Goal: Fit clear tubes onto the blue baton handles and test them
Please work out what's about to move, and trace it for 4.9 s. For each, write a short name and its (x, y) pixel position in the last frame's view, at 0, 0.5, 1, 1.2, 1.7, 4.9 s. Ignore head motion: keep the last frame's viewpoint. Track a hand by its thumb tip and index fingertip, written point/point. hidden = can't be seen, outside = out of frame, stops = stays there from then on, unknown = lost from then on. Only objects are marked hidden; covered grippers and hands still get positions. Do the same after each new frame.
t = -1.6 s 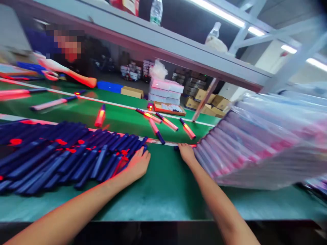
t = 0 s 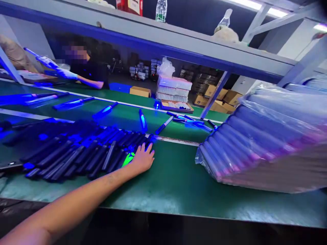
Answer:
clear tube with blue cap: hidden (190, 156) (205, 149) (203, 150) (203, 147) (185, 121)
blue baton handle: (149, 143) (156, 140) (171, 160) (175, 169) (170, 166) (189, 131)
left hand: (153, 159)/(155, 153) (156, 149)/(156, 140) (169, 165)/(172, 154) (174, 174)/(180, 169) (173, 173)/(178, 167) (178, 157)/(178, 150)

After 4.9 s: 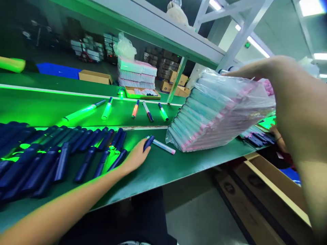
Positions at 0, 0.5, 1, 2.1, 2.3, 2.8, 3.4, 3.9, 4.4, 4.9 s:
blue baton handle: (148, 143) (140, 144) (126, 138) (145, 153) (144, 154) (142, 154) (143, 153) (142, 153) (137, 156) (136, 132)
clear tube with blue cap: hidden hidden (177, 125) (164, 128) (166, 128) (163, 127) (162, 125) (165, 124) (151, 127) (145, 122)
clear tube with blue cap: hidden hidden (169, 129) (158, 142) stops
clear tube with blue cap: hidden hidden (179, 123) hidden hidden hidden hidden hidden (160, 137) (160, 137)
left hand: (148, 144)/(148, 138) (139, 148)/(139, 140) (131, 142)/(127, 137) (146, 154)/(148, 155) (146, 154)/(149, 156) (145, 154)/(148, 152) (145, 152)/(146, 156) (144, 152)/(149, 149) (140, 153)/(144, 158) (126, 160)/(124, 157)

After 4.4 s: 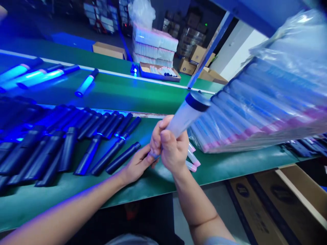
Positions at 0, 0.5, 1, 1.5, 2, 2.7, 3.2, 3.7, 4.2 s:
clear tube with blue cap: (188, 164) (176, 142) (195, 125) (195, 127) (191, 127) (179, 130) (157, 90) hidden hidden
blue baton handle: (151, 156) (151, 123) (151, 123) (151, 123) (151, 123) (151, 123) (151, 116) (158, 91) (169, 104)
clear tube with blue cap: (179, 124) (166, 111) (166, 111) (166, 111) (166, 111) (166, 111) (170, 110) (169, 84) (174, 93)
blue baton handle: (123, 158) (128, 151) (157, 156) (155, 158) (151, 166) (153, 158) (146, 100) hidden hidden
clear tube with blue cap: (193, 159) (193, 159) (193, 159) (193, 159) (193, 159) (193, 159) (177, 140) (176, 139) (175, 134)
left hand: (155, 155)/(159, 158) (137, 154)/(135, 149) (163, 159)/(165, 148) (162, 161)/(165, 151) (158, 163)/(165, 160) (159, 159)/(161, 159) (159, 120)/(158, 115) (172, 91)/(168, 86) (137, 128)/(138, 120)
right hand: (164, 128)/(160, 123) (178, 154)/(179, 148) (192, 122)/(190, 124) (193, 121)/(189, 124) (191, 127)/(184, 128) (176, 131)/(172, 119) (178, 147)/(177, 137) (179, 147)/(178, 138) (187, 140)/(184, 130)

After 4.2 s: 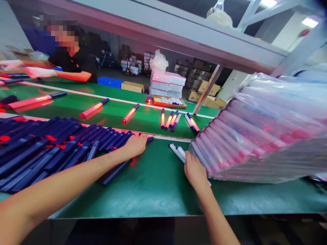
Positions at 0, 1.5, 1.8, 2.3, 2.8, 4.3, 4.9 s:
clear tube with blue cap: (179, 154) (191, 145) (182, 145) (170, 137) (168, 122) stops
blue baton handle: (145, 142) (150, 182) (154, 169) (153, 168) (164, 131) stops
clear tube with blue cap: (184, 154) (184, 154) (184, 154) (184, 154) (170, 162) (203, 147) (193, 141)
blue baton handle: hidden (137, 141) (137, 141) (137, 141) (141, 142) (161, 174) (159, 169)
left hand: (145, 146)/(147, 139) (158, 172)/(167, 178) (156, 167)/(164, 161) (157, 154)/(160, 160) (144, 143)/(143, 143) (164, 177)/(167, 178) (165, 170)/(170, 164)
right hand: (189, 161)/(187, 152) (187, 137)/(187, 130) (179, 137)/(174, 132) (160, 145)/(162, 135) (169, 170)/(171, 165) (199, 143)/(196, 138) (177, 146)/(177, 140)

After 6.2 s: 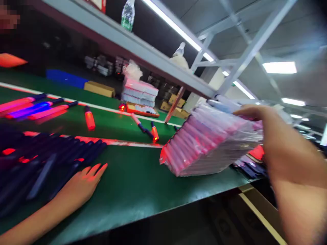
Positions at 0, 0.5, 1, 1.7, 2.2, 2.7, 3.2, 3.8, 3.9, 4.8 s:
blue baton handle: hidden (107, 165) (113, 169) (113, 177) (117, 177) (115, 177) (115, 177) (114, 177) (113, 172) (143, 137)
clear tube with blue cap: hidden (168, 134) (139, 158) (140, 139) (138, 140) (137, 142) (130, 140) (122, 138) (124, 132) (140, 128)
clear tube with blue cap: hidden (175, 129) (153, 161) (153, 161) (153, 161) (153, 161) (153, 161) (153, 161) (153, 161) (151, 150)
clear tube with blue cap: hidden (170, 132) (167, 169) stops
clear tube with blue cap: hidden (163, 138) (151, 153) (124, 185) stops
left hand: (94, 178)/(104, 168) (115, 165)/(114, 156) (122, 165)/(123, 162) (121, 168)/(125, 171) (122, 169)/(128, 166) (122, 176)/(126, 169) (100, 163)/(111, 150) (126, 144)/(129, 146) (132, 122)/(132, 129) (130, 166)/(134, 162)

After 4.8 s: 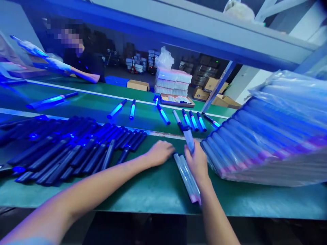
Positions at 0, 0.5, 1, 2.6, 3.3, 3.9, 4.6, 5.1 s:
clear tube with blue cap: (190, 142) (205, 150) (194, 139) (175, 140) (173, 123) (173, 123) hidden hidden
blue baton handle: (171, 150) (162, 149) (167, 166) (159, 172) (178, 137) hidden hidden hidden
clear tube with blue cap: (185, 178) (185, 178) (185, 178) (185, 178) (197, 150) (194, 142) (192, 136) hidden
blue baton handle: hidden (133, 160) (133, 160) (133, 160) (123, 157) (167, 170) (168, 164) (161, 164)
left hand: (167, 154)/(171, 151) (164, 152)/(165, 145) (171, 165)/(173, 166) (164, 164)/(167, 160) (132, 156)/(135, 144) (174, 167)/(174, 159) (173, 167)/(175, 164) (165, 165)/(167, 152)
right hand: (186, 148)/(187, 143) (200, 144)/(199, 147) (196, 131)/(194, 135) (162, 144)/(164, 139) (196, 156)/(197, 152) (194, 138)/(195, 134) (190, 134)/(189, 132) unknown

